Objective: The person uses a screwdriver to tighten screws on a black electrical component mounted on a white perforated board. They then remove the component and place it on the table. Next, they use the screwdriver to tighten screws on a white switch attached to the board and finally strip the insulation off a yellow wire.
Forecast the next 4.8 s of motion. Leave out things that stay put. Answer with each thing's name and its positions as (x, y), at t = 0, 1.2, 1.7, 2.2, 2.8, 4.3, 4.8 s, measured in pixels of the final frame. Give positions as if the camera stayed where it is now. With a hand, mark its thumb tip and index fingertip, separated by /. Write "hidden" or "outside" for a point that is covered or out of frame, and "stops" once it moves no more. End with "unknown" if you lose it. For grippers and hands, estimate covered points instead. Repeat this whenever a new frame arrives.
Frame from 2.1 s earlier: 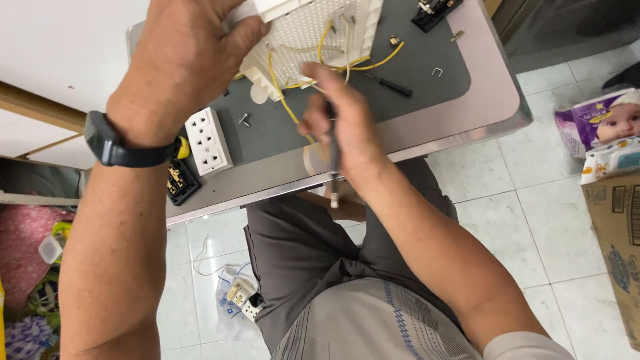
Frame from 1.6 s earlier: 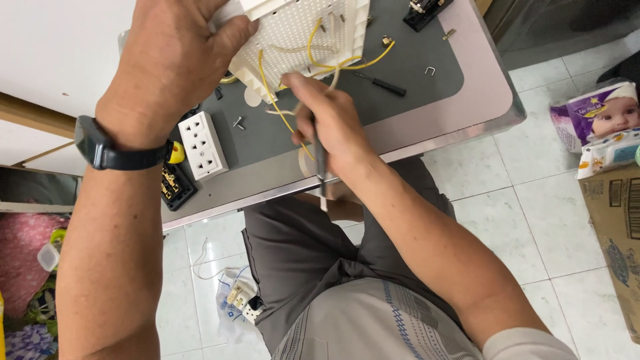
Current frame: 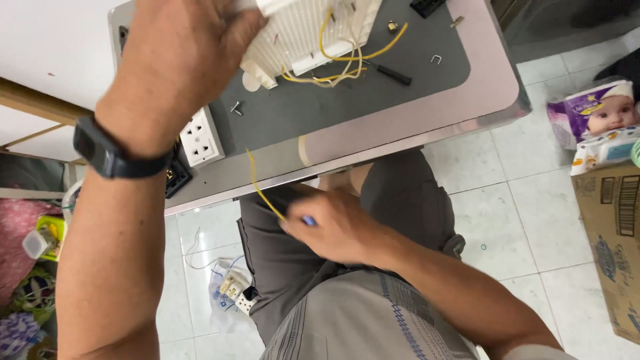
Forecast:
white perforated board: (310, 35) (326, 87) (319, 83) (322, 77) (325, 88) (311, 96) (311, 96)
black screwdriver with blue cap: (288, 203) (367, 31) (381, 44) (380, 24) (371, 22) (350, 37) (351, 31)
loose yellow wire: (258, 188) (193, 96) stops
left hand: (262, 30)/(237, 34) (303, 167)/(313, 120) (356, 147)/(354, 128) (355, 140)/(336, 137) (367, 98)/(350, 42) (352, 110)/(340, 55) (353, 110)/(339, 55)
right hand: (286, 221)/(305, 234) outside/(336, 4) outside outside outside (338, 15)/(331, 15) (343, 19)/(310, 5)

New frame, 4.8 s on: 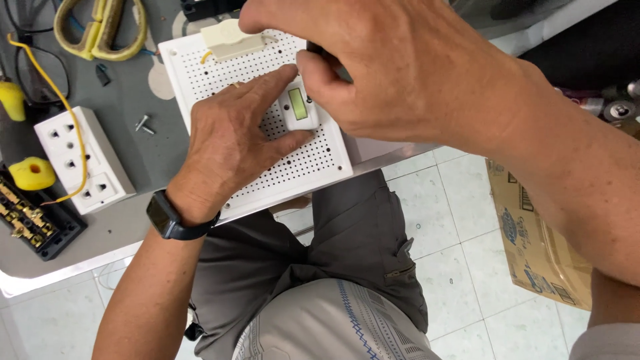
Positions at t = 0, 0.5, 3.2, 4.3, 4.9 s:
black screwdriver with blue cap: (322, 62) (311, 79) hidden hidden (303, 82)
right hand: (311, 45)/(259, 19) (298, 25)/(275, 29) unknown

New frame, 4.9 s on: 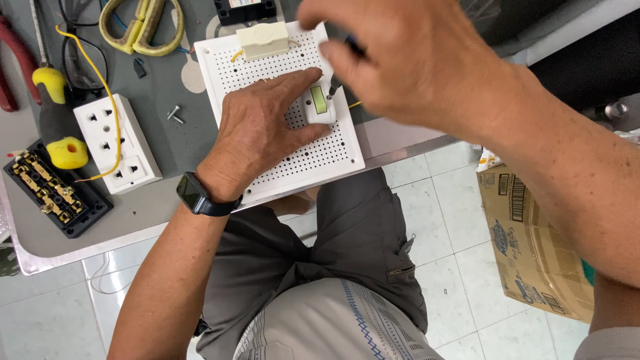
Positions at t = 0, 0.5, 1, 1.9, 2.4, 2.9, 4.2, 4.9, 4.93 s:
black screwdriver with blue cap: (340, 72) (337, 73) (359, 81) (368, 86) (447, 66) (362, 78) (318, 79) stops
long metal screw: (329, 97) (328, 96) (329, 96) hidden hidden (193, 143) stops
left hand: (326, 130)/(314, 70) (327, 129)/(314, 70) (327, 130)/(315, 72) (325, 102)/(324, 103) (312, 80)/(324, 81) (177, 117)/(170, 131) (329, 124)/(309, 82) stops
right hand: (333, 46)/(304, 27) (345, 44)/(307, 34) (371, 77)/(339, 48) (385, 82)/(341, 32) (463, 46)/(464, 16) (382, 45)/(359, 20) (299, 43)/(304, 38) (303, 33)/(292, 33) (305, 20)/(301, 39)

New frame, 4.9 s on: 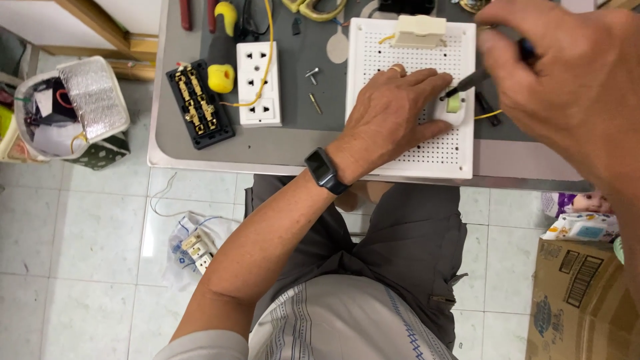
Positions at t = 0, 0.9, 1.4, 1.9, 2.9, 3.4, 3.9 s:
black screwdriver with blue cap: (480, 74) (482, 78) (481, 82) (479, 81) (491, 65) (488, 66) (478, 72)
long metal screw: (442, 98) (444, 100) (456, 98) (453, 98) stops
left hand: (448, 125)/(447, 79) (447, 127)/(457, 54) (447, 127)/(457, 55) (446, 129)/(449, 72) (449, 128)/(456, 68) (448, 129)/(453, 58) (449, 128)/(453, 56)
right hand: (498, 16)/(483, 33) (494, 40)/(485, 18) (492, 56)/(484, 22) (476, 58)/(487, 24) (472, 46)/(481, 5) (494, 25)/(484, 7) (498, 53)/(470, 20)

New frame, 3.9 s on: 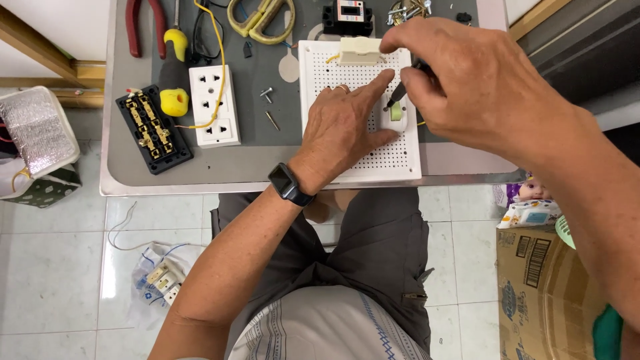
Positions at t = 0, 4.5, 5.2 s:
black screwdriver with blue cap: (404, 85) (425, 93) (506, 124)
left hand: (393, 134)/(387, 72) (386, 109)/(392, 103) (378, 71)/(373, 70)
right hand: (416, 68)/(390, 41) (437, 71)/(416, 36) (551, 113)/(545, 99)

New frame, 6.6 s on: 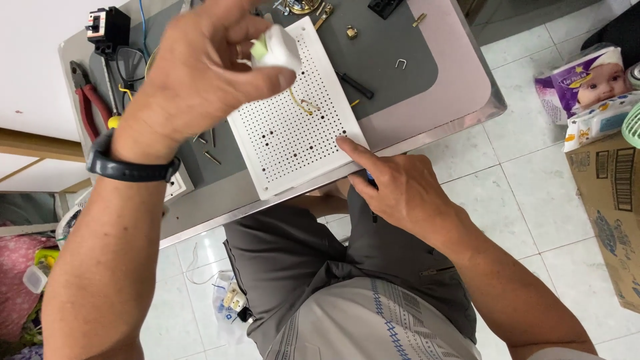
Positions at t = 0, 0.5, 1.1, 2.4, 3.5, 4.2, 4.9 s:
black screwdriver with blue cap: (371, 180) (374, 191) hidden (476, 109) (429, 194) (385, 195) (334, 95)
white switch with green button and yellow lead: (275, 52) (218, 77) (146, 108) (262, 141) (291, 117) stops
white wire: (308, 104) (308, 104) (308, 103) (373, 74) (352, 188) (346, 155) (214, 196)
right hand: (360, 175)/(341, 140) (362, 176)/(341, 138) (311, 109)/(318, 87) outside/(480, 2) (362, 148)/(373, 161) (369, 116)/(345, 128) (304, 54)/(288, 31)

